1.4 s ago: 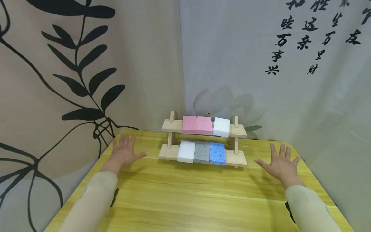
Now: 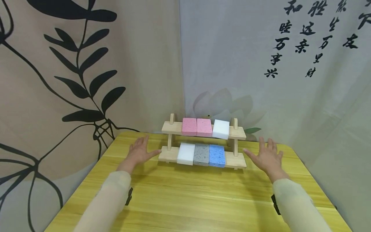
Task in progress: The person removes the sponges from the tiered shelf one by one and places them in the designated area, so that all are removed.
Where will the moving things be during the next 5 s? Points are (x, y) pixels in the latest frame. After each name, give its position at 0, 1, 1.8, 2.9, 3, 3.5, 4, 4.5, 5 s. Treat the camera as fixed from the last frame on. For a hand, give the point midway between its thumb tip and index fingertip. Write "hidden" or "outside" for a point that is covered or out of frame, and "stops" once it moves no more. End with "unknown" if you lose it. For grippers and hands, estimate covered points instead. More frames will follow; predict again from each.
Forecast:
white sponge: (221, 128) (221, 128) (221, 128) (221, 128) (221, 128) (222, 127) (223, 128) (247, 125) (263, 134)
left hand: (150, 142) (158, 148) (161, 151) stops
right hand: (249, 143) (239, 136) (228, 131) (219, 129) (219, 129) (218, 130) (220, 132) (245, 130) (261, 139)

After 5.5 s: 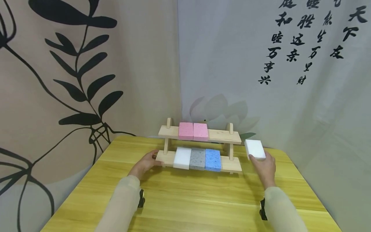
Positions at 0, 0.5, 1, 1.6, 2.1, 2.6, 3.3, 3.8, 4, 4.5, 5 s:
white sponge: (255, 149) (252, 160) (250, 162) stops
right hand: (253, 153) (251, 163) (249, 167) (250, 165) (252, 156) (249, 146) (226, 136) (211, 135) (208, 135) (202, 134) (199, 133)

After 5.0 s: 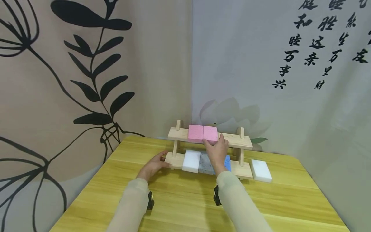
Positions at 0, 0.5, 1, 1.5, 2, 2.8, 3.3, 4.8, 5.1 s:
pink sponge: (210, 134) (211, 134) (212, 135) (218, 136) (227, 137) (261, 137) (286, 154) (280, 173) (276, 173)
right hand: (209, 136) (208, 138) (209, 139) (216, 139) (226, 141) (259, 142) (284, 159) (281, 175) (283, 170)

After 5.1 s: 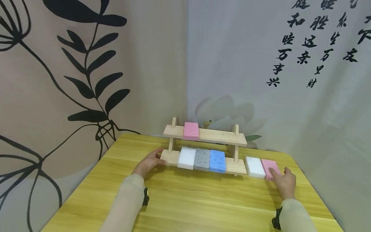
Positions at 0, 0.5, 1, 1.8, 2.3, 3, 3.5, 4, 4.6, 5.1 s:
pink sponge: (191, 131) (191, 131) (191, 131) (191, 131) (191, 131) (191, 130) (191, 130) (199, 130) (222, 126) (250, 126)
right hand: (275, 167) (276, 156) (267, 145) (230, 131) (205, 131) (191, 133) (187, 134) (197, 134) (221, 131) (249, 131)

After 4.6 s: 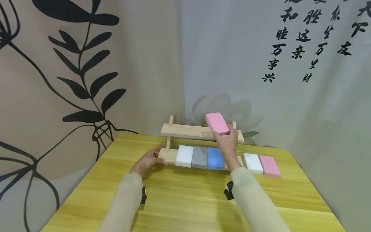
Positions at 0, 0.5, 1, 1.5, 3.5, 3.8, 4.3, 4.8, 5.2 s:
pink sponge: (217, 124) (246, 123) (277, 131) (288, 152) hidden (285, 168) stops
right hand: (217, 128) (245, 128) (275, 135) (288, 157) unknown

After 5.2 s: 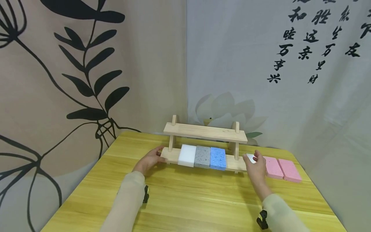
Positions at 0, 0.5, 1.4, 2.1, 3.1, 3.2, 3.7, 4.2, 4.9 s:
blue sponge: (218, 158) (218, 158) (218, 157) (218, 157) (223, 159) (224, 160) (228, 160) (235, 161) (251, 166)
right hand: (247, 152) (228, 153) (215, 160) (217, 161) (222, 164) (222, 164) (226, 165) (234, 165) (249, 171)

